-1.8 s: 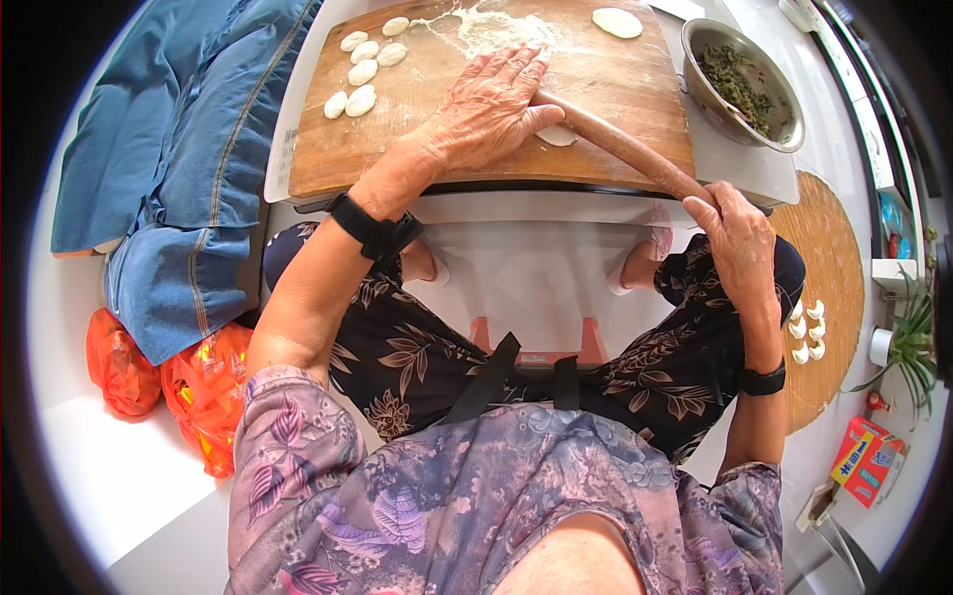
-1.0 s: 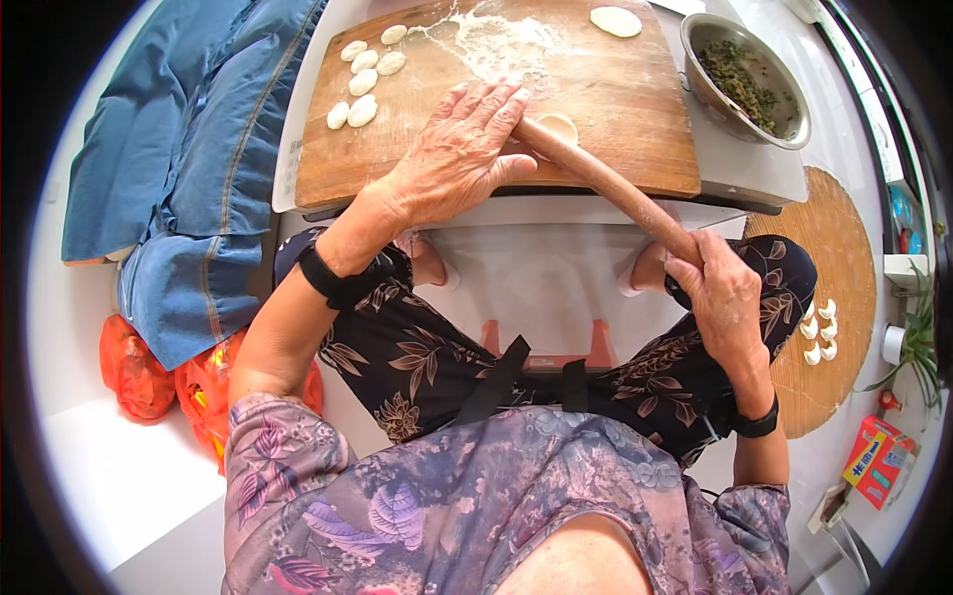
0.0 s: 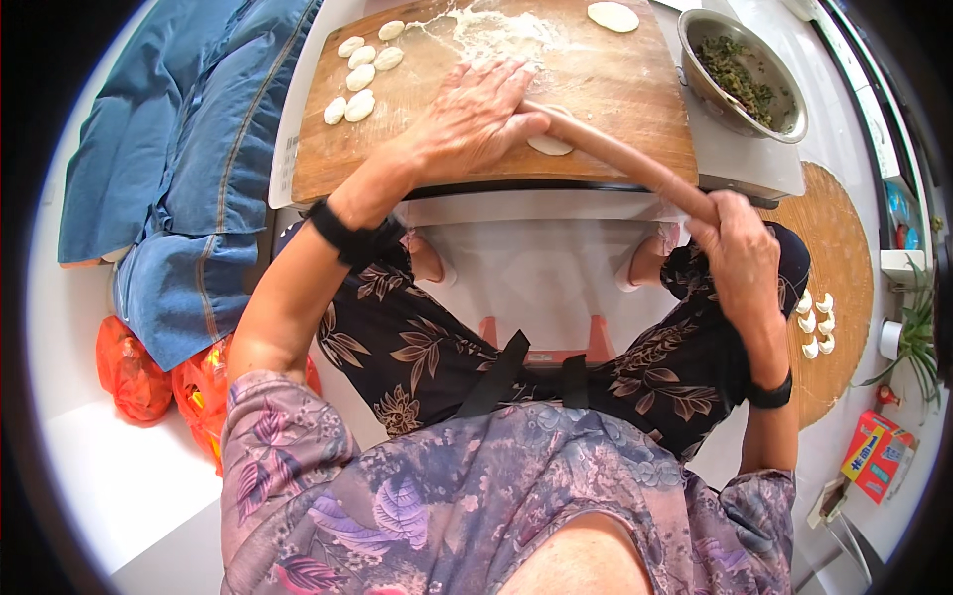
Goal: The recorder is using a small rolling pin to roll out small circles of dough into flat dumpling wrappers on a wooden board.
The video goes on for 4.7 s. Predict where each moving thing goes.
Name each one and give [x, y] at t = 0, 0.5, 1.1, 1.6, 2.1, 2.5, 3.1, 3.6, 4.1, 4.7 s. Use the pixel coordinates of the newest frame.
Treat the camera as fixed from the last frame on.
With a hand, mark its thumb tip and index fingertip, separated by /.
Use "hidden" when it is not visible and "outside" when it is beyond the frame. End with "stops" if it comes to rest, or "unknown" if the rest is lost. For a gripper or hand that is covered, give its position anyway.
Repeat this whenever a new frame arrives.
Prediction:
wooden rolling pin: [610, 150] [618, 145] [589, 169] [586, 152] [646, 92] [675, 74] [690, 83] [689, 89] [687, 93] [680, 102]
flat round dough wrapper: [551, 131] [551, 131] [551, 131] [551, 131] [555, 127] [567, 120] [567, 120] [569, 121] [571, 122] [577, 123]
left hand: [539, 120]/[522, 67] [546, 117]/[528, 63] [521, 148]/[511, 83] [522, 206]/[536, 130] [556, 219]/[549, 140] [570, 131]/[541, 68] [535, 120]/[513, 68] [584, 181]/[569, 103] [589, 162]/[572, 99] [593, 177]/[590, 106]
right hand: [694, 223]/[715, 211] [702, 202]/[722, 195] [670, 250]/[681, 222] [658, 244]/[666, 213] [686, 211]/[689, 188] [699, 200]/[704, 181] [703, 199]/[709, 181] [702, 198]/[706, 183] [700, 202]/[703, 184] [698, 205]/[700, 184]

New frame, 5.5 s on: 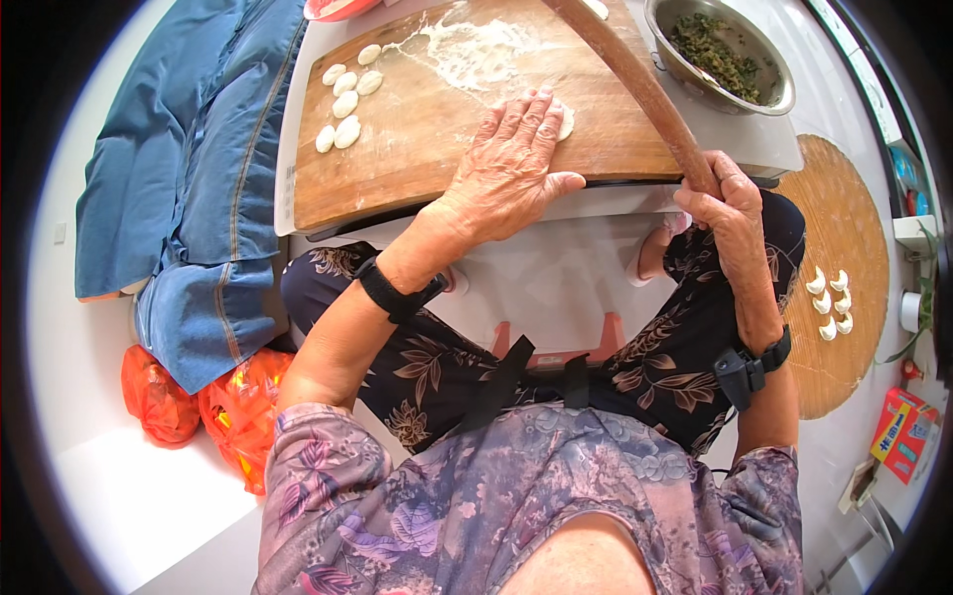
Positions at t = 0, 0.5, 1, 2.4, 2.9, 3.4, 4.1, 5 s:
wooden rolling pin: [643, 86] [642, 87] [646, 89] [655, 96] [650, 94] [640, 88] [617, 132] [599, 151]
left hand: [574, 177]/[556, 107] [542, 147]/[534, 127] [506, 107]/[479, 73] [539, 187]/[542, 145] [580, 186]/[568, 118] [602, 195]/[576, 119] [520, 133]/[475, 60] unknown
right hand: [684, 194]/[682, 171] [684, 195]/[684, 171] [686, 196]/[684, 170] [687, 199]/[687, 172] [687, 197]/[686, 173] [689, 203]/[687, 177] [684, 229]/[687, 197] [668, 217]/[687, 201]

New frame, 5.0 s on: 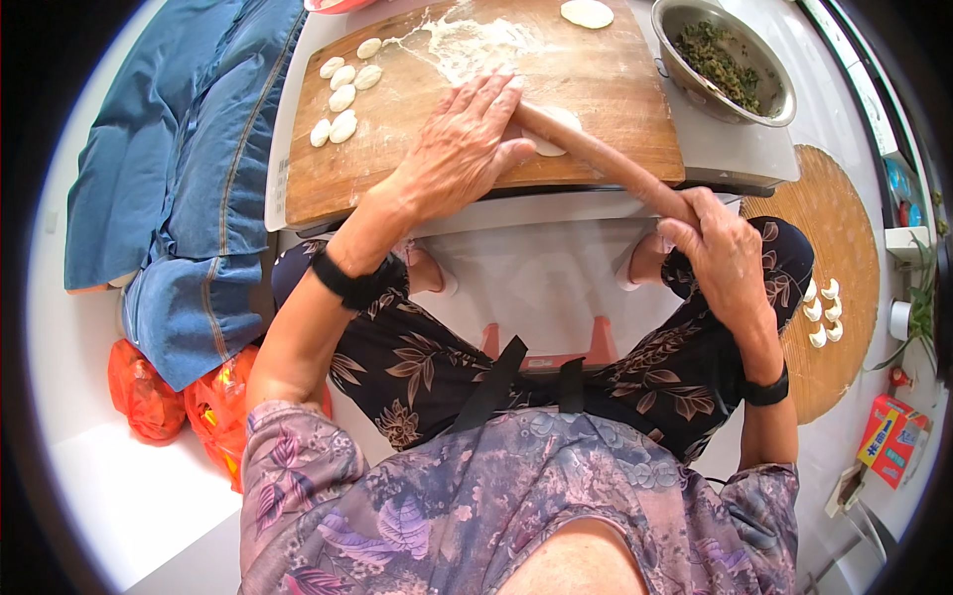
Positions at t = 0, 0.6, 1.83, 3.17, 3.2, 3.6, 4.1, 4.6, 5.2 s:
wooden rolling pin: [599, 155] [603, 158] [585, 164] [616, 147] [616, 147] [603, 165] [612, 157] [588, 177] [587, 170]
right hand: [666, 223]/[685, 208] [680, 234]/[701, 219] [655, 240]/[664, 215] [681, 214]/[688, 198] [684, 206]/[692, 192] [666, 245]/[679, 225] [683, 219]/[701, 210] [658, 258]/[680, 241] [654, 244]/[665, 212]

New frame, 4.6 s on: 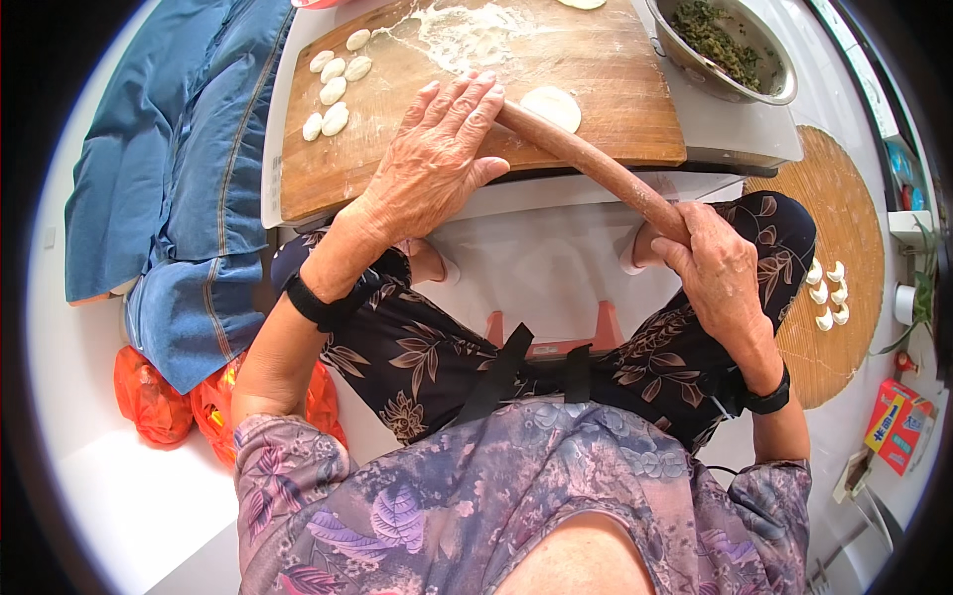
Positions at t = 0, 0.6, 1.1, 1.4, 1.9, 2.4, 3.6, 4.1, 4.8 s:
wooden rolling pin: [588, 159] [587, 151] [626, 114] [620, 126] [604, 142] [594, 151] [631, 103] [620, 125] [596, 159]
left hand: [505, 160]/[499, 89] [489, 147]/[491, 90] [516, 114]/[514, 107] [540, 131]/[523, 126] [541, 120]/[531, 57] [515, 151]/[510, 82] [511, 118]/[517, 91] [539, 128]/[521, 109] [504, 149]/[505, 90]
right hand: [663, 241]/[684, 223] [658, 226]/[668, 193] [684, 217]/[691, 190] [676, 218]/[679, 193] [666, 219]/[672, 191] [665, 232]/[677, 200] [685, 193]/[691, 175] [679, 207]/[686, 186] [665, 237]/[674, 203]

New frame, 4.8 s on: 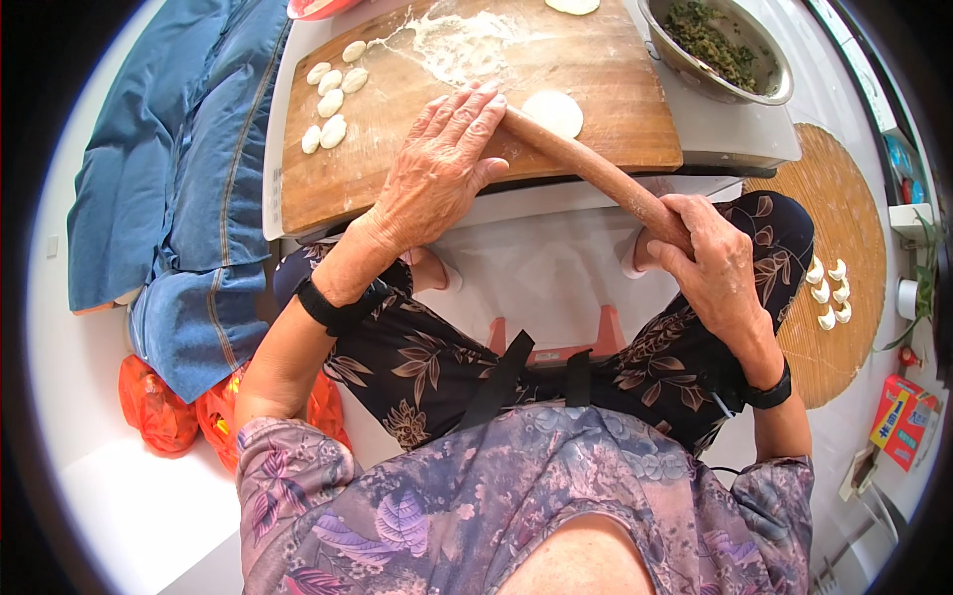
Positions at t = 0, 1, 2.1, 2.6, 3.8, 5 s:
wooden rolling pin: [593, 167] [611, 132] [623, 134] [596, 159] [613, 115] [708, 26]
left hand: [501, 159]/[500, 100] [487, 104]/[490, 78] [540, 135]/[526, 130] [518, 141]/[501, 79] [562, 75]/[530, 35] [534, 108]/[535, 99]
right hand: [663, 243]/[671, 208] [690, 221]/[687, 187] [686, 228]/[685, 198] [669, 240]/[667, 211] [679, 174]/[700, 163] [734, 131]/[723, 122]

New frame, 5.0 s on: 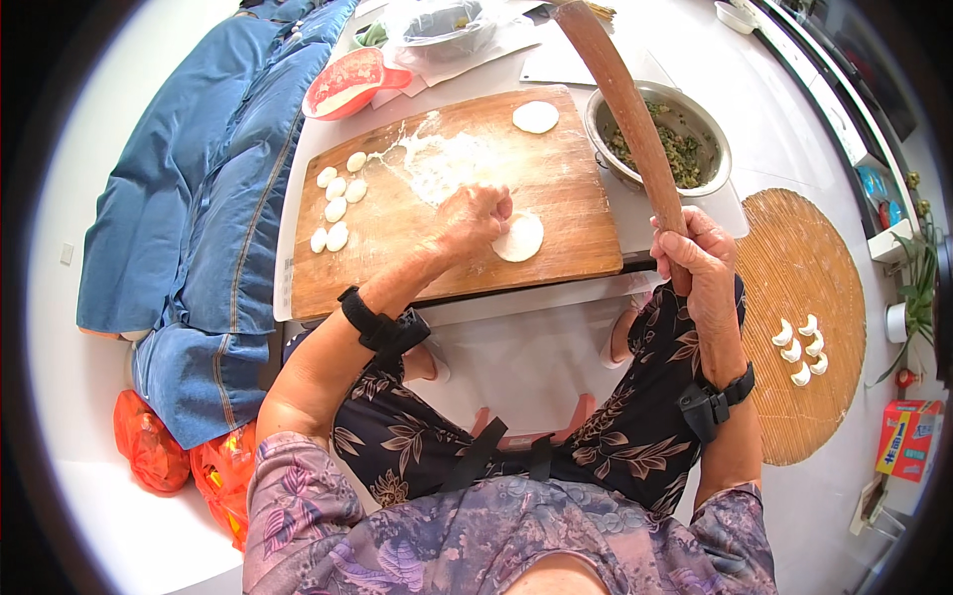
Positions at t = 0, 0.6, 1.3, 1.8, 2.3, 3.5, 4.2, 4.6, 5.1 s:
wooden rolling pin: [640, 134] [628, 126] [633, 141] [630, 140] [620, 146] [591, 172] [612, 149] [606, 147] [600, 155]
flat round dough wrapper: [517, 237] [546, 155] [554, 151] stops
small dough piece: [356, 190] [356, 190] [363, 200] [368, 206] [453, 250] hidden hidden [509, 239] [509, 239]
left hand: [503, 224]/[503, 216] [539, 137]/[540, 142] [386, 195]/[382, 191] [385, 218]/[382, 210] [446, 262]/[452, 239] [546, 290]/[512, 226] [528, 240]/[511, 191] [506, 202]/[484, 163] [480, 164]/[458, 147]
right hand: [663, 231]/[658, 222] [662, 233]/[655, 222] [664, 239]/[658, 228] [662, 242]/[655, 229] [658, 250]/[652, 235] [638, 263]/[637, 247] [650, 254]/[647, 237] stops

